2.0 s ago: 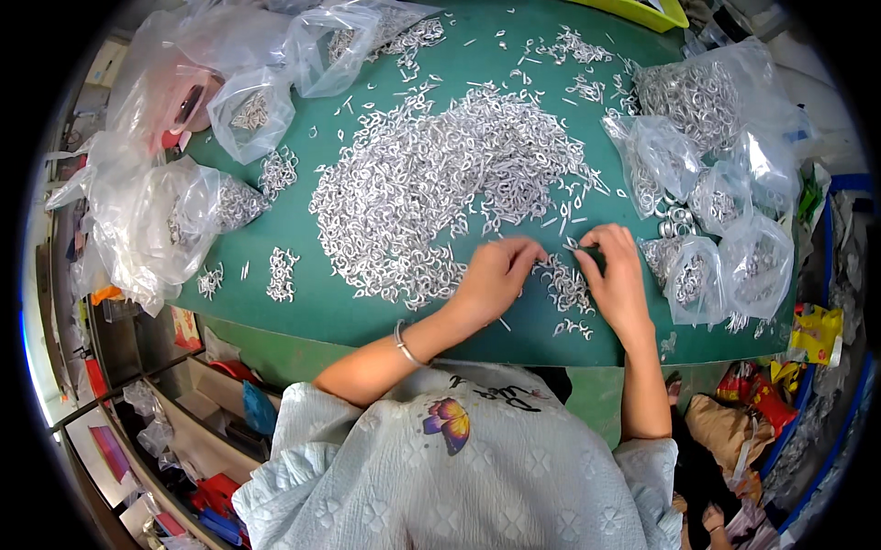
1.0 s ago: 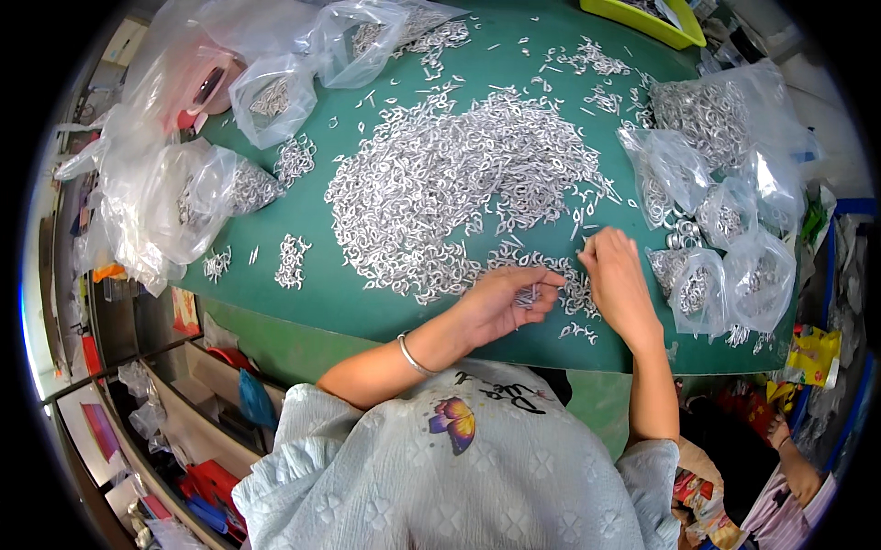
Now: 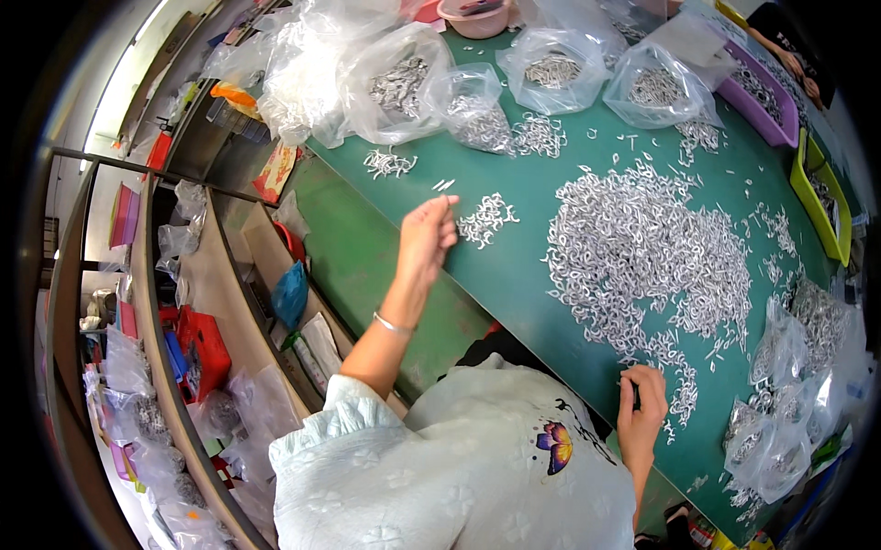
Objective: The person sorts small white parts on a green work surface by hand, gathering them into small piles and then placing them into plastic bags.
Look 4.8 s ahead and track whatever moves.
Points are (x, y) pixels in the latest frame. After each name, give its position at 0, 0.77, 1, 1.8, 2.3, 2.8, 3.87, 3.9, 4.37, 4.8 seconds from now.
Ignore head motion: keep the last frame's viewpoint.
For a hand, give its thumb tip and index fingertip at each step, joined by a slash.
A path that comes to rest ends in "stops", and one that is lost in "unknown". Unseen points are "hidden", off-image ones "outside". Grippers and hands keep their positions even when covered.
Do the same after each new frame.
handful of small white parts: (446, 224) (437, 188) (428, 182) (442, 180) (447, 184) (448, 185) (546, 109) (550, 91) hidden hidden
few thin white parts: (443, 184) (443, 184) (443, 184) (444, 181) (465, 179) (469, 185) (576, 164) (582, 167) hidden hidden
left hand: (445, 198)/(455, 201) (447, 189)/(438, 184) (431, 161)/(433, 168) (446, 191)/(440, 178) (446, 186)/(438, 178) (451, 187)/(440, 184) (538, 97)/(546, 93) (542, 78)/(547, 75) (596, 257)/(618, 237) (589, 324)/(617, 322)
right hand: (627, 382)/(628, 378) (599, 365)/(601, 363) (599, 365)/(601, 361) (462, 181)/(452, 174) (480, 180)/(471, 168) (486, 180)/(479, 171) (577, 181)/(577, 164) (584, 182)/(584, 165) (667, 388)/(692, 371) (644, 402)/(671, 375)

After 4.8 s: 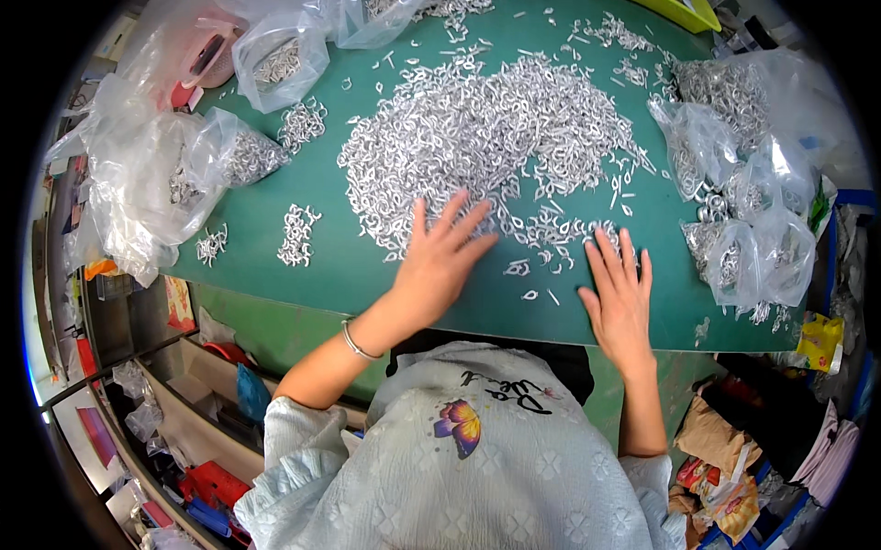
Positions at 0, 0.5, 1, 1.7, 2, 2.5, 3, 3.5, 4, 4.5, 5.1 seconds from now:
left hand: (463, 257)/(489, 236) (493, 285)/(518, 264) (493, 269)/(510, 235) (491, 259)/(510, 224) (474, 259)/(493, 232) (466, 245)/(484, 205) (499, 274)/(521, 239) (516, 315)/(543, 276) (540, 235)/(577, 203) (507, 224)/(533, 186) (520, 265)/(553, 227)
right hand: (582, 291)/(590, 248) (583, 303)/(593, 268) (519, 260)/(533, 211) (585, 269)/(591, 218) (565, 304)/(571, 247) (524, 223)/(524, 180) (601, 246)/(611, 197) (575, 294)/(578, 241) (593, 271)/(583, 231) (610, 287)/(610, 240) (618, 281)/(621, 238)

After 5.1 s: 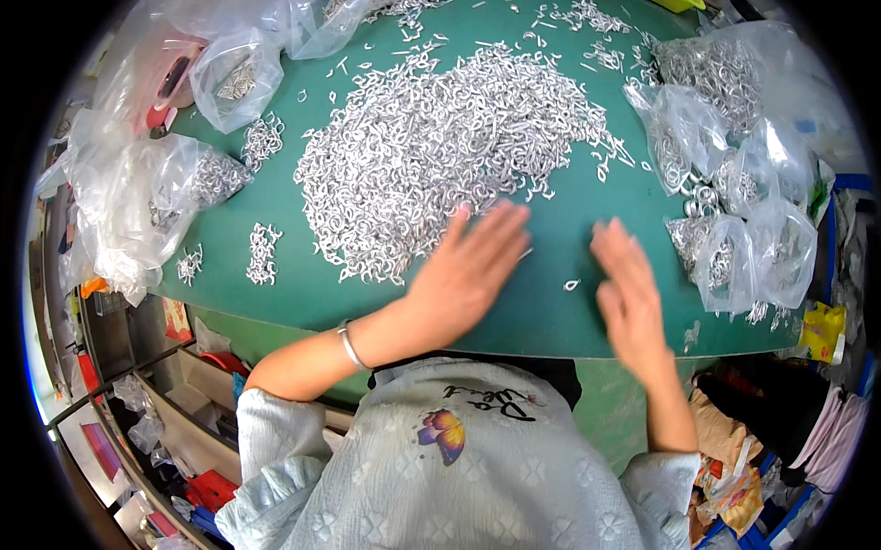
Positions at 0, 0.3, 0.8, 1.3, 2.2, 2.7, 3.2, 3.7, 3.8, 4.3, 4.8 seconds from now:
left hand: (486, 274)/(520, 232) (488, 284)/(514, 241) (492, 277)/(522, 230) (526, 301)/(567, 262) (493, 267)/(529, 229) (500, 263)/(530, 228) (541, 265)/(562, 236) (417, 191)/(445, 180) (305, 142)/(326, 131) (486, 242)/(513, 201) (450, 226)/(469, 191)
right hand: (595, 287)/(597, 241) (582, 282)/(584, 237) (586, 306)/(588, 249) (577, 322)/(584, 263) (594, 241)/(590, 192) (605, 242)/(603, 208) (606, 216)/(606, 203) (570, 209)/(565, 197) (591, 209)/(585, 192) (573, 256)/(570, 242) (558, 276)/(556, 240)

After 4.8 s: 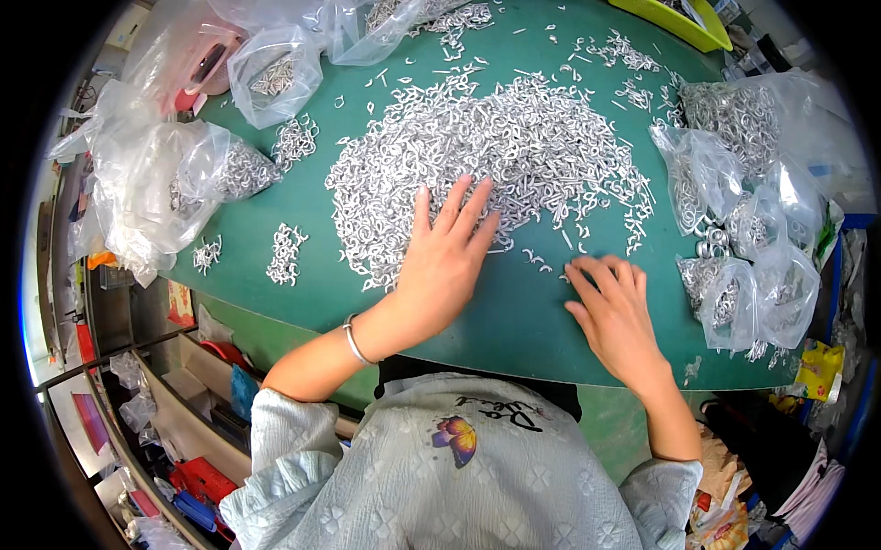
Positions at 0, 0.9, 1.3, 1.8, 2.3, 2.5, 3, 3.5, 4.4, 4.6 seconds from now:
left hand: (474, 247)/(496, 215) (504, 286)/(515, 256) (507, 226)/(520, 210) (514, 236)/(531, 225) (530, 267)/(544, 252) (532, 281)/(544, 268) (556, 316)/(579, 290) (488, 290)/(507, 249) (473, 283)/(493, 250) (474, 289)/(496, 259)
right hand: (573, 303)/(574, 269) (565, 219)/(569, 204) (575, 236)/(582, 225) (591, 251)/(605, 247) (600, 305)/(602, 292) (589, 301)/(591, 276) (607, 303)/(604, 279) (536, 260)/(526, 214) (535, 285)/(527, 264) (543, 285)/(541, 268)

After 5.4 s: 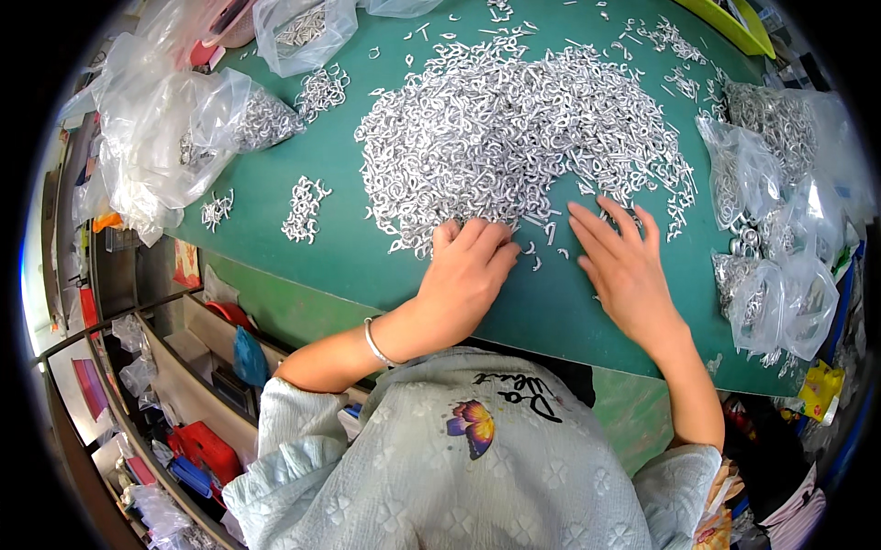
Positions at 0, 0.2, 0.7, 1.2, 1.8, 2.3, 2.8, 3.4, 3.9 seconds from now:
left hand: (504, 265)/(518, 248) (500, 271)/(513, 253) (505, 290)/(511, 272) (492, 271)/(510, 240) (505, 263)/(525, 217) (481, 257)/(504, 220) (494, 276)/(520, 246) (497, 267)/(526, 233) (495, 288)/(524, 250)
right hand: (593, 262)/(584, 226) (594, 306)/(600, 255) (561, 347)/(570, 284) (563, 351)/(579, 291) (565, 281)/(566, 218) (577, 318)/(579, 258) (593, 359)/(605, 302) (601, 290)/(620, 243) (587, 321)/(601, 266)

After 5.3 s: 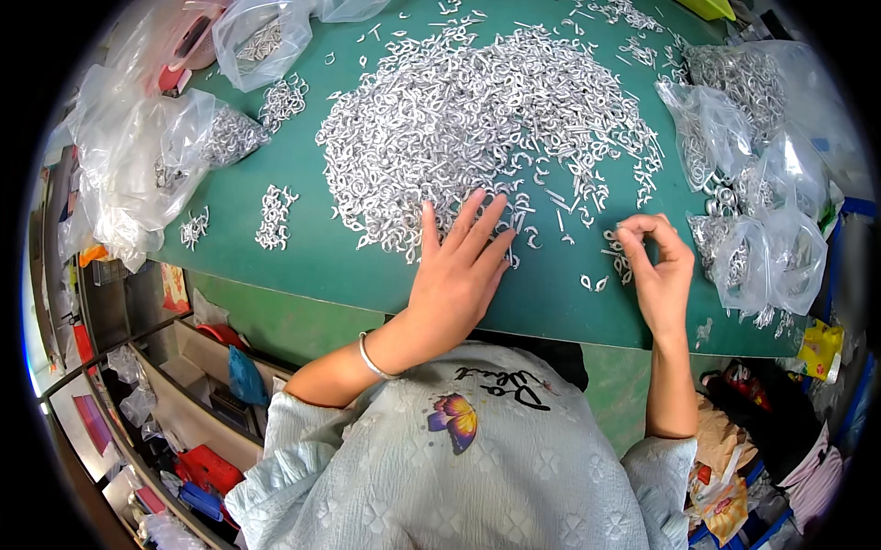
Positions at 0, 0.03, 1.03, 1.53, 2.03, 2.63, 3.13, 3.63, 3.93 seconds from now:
bunch of white leaf-shaped parts: (614, 261) (614, 261) (614, 261) (614, 261) (614, 261) (624, 271) (600, 300) (546, 349) (512, 363)
left hand: (498, 265)/(510, 236) (498, 265)/(510, 236) (517, 280)/(533, 251) (519, 277)/(534, 249) (510, 282)/(524, 252) (524, 261)/(553, 226) (547, 306)/(576, 342) (551, 297)/(585, 320) (522, 339)/(526, 360)
right hand: (617, 238)/(623, 237) (620, 236)/(626, 236) (622, 181)/(627, 181) (577, 172)/(583, 162) (607, 189)/(617, 185) (622, 286)/(627, 243) (587, 319)/(584, 271) (544, 399)/(541, 365) (644, 322)/(647, 309)

